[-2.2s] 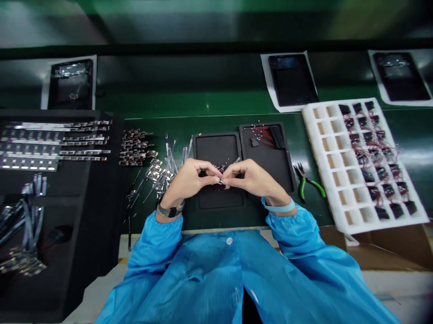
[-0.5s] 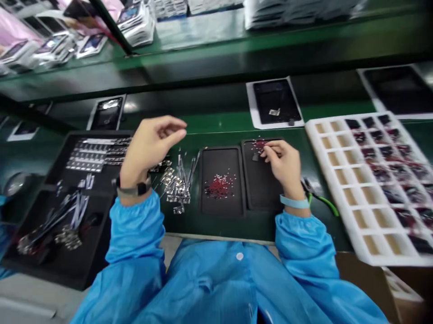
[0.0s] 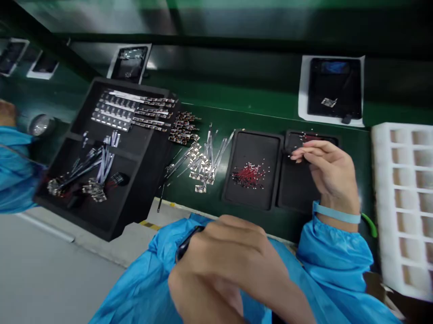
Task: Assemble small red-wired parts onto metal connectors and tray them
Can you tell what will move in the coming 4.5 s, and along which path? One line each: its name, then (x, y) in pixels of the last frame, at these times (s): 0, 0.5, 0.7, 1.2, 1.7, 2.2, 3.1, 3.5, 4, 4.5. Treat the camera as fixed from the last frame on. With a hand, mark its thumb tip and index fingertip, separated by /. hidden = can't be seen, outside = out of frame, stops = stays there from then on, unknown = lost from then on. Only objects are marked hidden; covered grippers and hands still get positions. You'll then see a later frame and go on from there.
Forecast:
metal connector board with ribbon cable: hidden hidden hidden (205, 169) (237, 156) (266, 166) (269, 163) stops
small red-wired part: (291, 157) (297, 159) (292, 160) (288, 167) (274, 172) (269, 170) stops
right hand: (304, 154)/(306, 146) (304, 157)/(302, 154) (304, 159)/(301, 155) (291, 163)/(288, 167) (277, 169)/(276, 171) (270, 173)/(271, 174) (269, 168)/(268, 174) stops

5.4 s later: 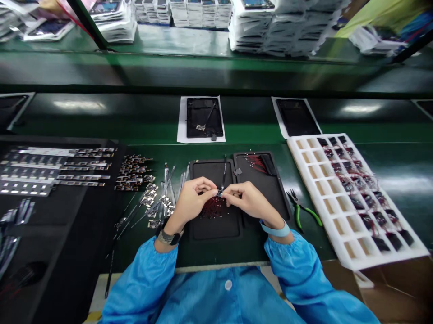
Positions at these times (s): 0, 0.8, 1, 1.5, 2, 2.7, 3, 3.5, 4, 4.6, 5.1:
metal connector board with ribbon cable: (221, 190) (222, 192) (221, 192) (220, 193) (204, 179) (188, 165) (188, 165) (190, 169) (201, 177) (212, 190) (212, 192)
left hand: (219, 191)/(216, 190) (221, 195)/(216, 192) (222, 195)/(216, 192) (222, 198)/(215, 193) (201, 183)/(198, 180) (177, 170)/(173, 168) (178, 169)/(175, 167) (185, 172)/(184, 169) (200, 183)/(199, 174) (207, 194)/(207, 189) (207, 195)/(207, 193)
right hand: (222, 196)/(223, 202) (222, 198)/(222, 200) (221, 199)/(221, 200) (220, 199)/(222, 201) (231, 182)/(227, 180) (198, 197)/(200, 200) (202, 194)/(199, 194) (206, 193)/(205, 196) (210, 189)/(211, 195) (210, 196)/(211, 201) (210, 197)/(212, 202)

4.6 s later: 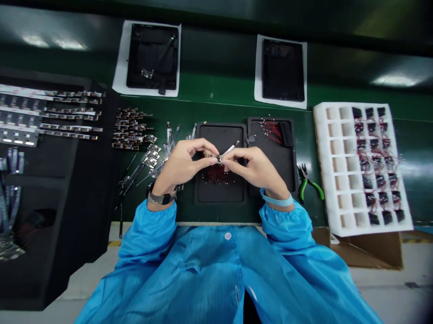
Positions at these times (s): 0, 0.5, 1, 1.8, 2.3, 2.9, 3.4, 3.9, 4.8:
metal connector board with ribbon cable: (221, 157) (221, 159) (221, 161) (222, 165) (229, 165) (254, 62) (227, 70) stops
small red-wired part: (221, 162) (221, 163) (221, 166) (222, 171) hidden hidden hidden hidden hidden
small red-wired part: hidden hidden hidden hidden hidden hidden hidden (262, 145) (250, 147)
left hand: (219, 160)/(219, 154) (218, 161)/(218, 159) (220, 164)/(218, 162) (221, 168)/(219, 166) (227, 167)/(225, 162) (250, 71)/(254, 66) (192, 80)/(193, 76) (166, 184)/(168, 177) (157, 164)/(155, 155)
right hand: (222, 162)/(222, 167) (223, 163)/(223, 169) (223, 167)/(223, 170) (223, 173)/(222, 173) (247, 157)/(241, 150) (251, 140)/(252, 134) (252, 139)/(256, 137) (259, 136)/(260, 138) (254, 144)/(252, 146)

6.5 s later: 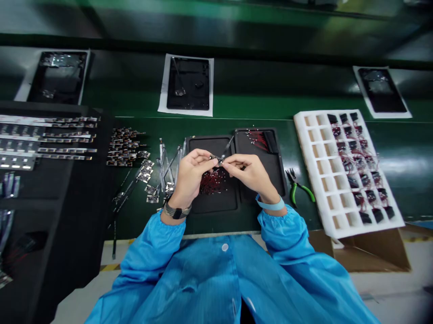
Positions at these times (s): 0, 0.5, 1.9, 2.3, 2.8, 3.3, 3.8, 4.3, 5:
metal connector board with ribbon cable: (222, 159) (222, 161) (223, 168) (222, 169) (193, 152) (187, 148) (202, 155) (210, 157) (201, 148)
small red-wired part: hidden hidden hidden hidden hidden (210, 173) (216, 166) (222, 165) (221, 166)
left hand: (219, 161)/(211, 157) (220, 162)/(213, 159) (221, 166)/(212, 167) (221, 167)/(213, 167) (190, 151)/(185, 151) (182, 148)/(178, 148) (199, 152)/(195, 152) (207, 155)/(202, 154) (196, 148)/(193, 148)
right hand: (222, 165)/(222, 168) (222, 166)/(223, 171) (222, 173)/(222, 174) (222, 173)/(224, 175) (223, 168)/(221, 167) (211, 175)/(212, 176) (223, 164)/(227, 165) (230, 159)/(235, 160) (222, 165)/(222, 163)

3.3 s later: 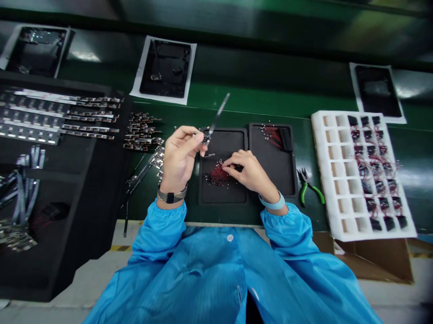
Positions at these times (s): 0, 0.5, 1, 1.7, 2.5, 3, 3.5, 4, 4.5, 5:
metal connector board with ribbon cable: (208, 136) (220, 145) (228, 147) (221, 138) (235, 165) (234, 165) (234, 169) (235, 171) (337, 94) (353, 95)
small red-wired part: (223, 166) (232, 157) (239, 157) (237, 158) (236, 167) (234, 169) (234, 173) (236, 175) hidden hidden
left hand: (204, 134)/(198, 135) (219, 141)/(213, 141) (225, 145)/(220, 145) (216, 137)/(212, 137) (232, 165)/(236, 162) (231, 168)/(234, 167) (232, 172)/(233, 170) (234, 175)/(234, 173) (315, 98)/(326, 98) (383, 82)/(363, 88)
right hand: (224, 167)/(224, 169) (240, 155)/(243, 158) (249, 151)/(252, 153) (238, 157)/(237, 155) (235, 168)/(236, 171) (235, 170)/(235, 174) (233, 174)/(234, 176) (236, 178)/(234, 178) (269, 142)/(264, 146) (269, 146)/(266, 151)

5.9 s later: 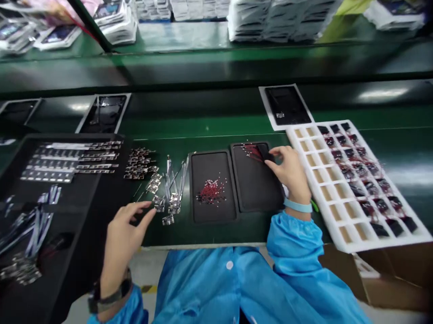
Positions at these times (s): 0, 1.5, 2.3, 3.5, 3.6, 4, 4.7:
metal connector board with ribbon cable: hidden (204, 164) (215, 172) (216, 174) (216, 175) (217, 176) (216, 182)
small red-wired part: (267, 157) (222, 168) (219, 177) (216, 179) (217, 179) (218, 181) (216, 186)
left hand: (156, 209)/(152, 204) (201, 171)/(205, 170) (213, 175)/(215, 177) (214, 175)/(212, 171) (215, 175)/(213, 172) (215, 176)/(213, 174) (215, 182)/(213, 180)
right hand: (265, 161)/(268, 155) (226, 168)/(224, 167) (220, 178)/(219, 178) (219, 179)/(218, 181) (218, 179)/(218, 182) (219, 179)/(219, 182) (215, 185)/(218, 187)

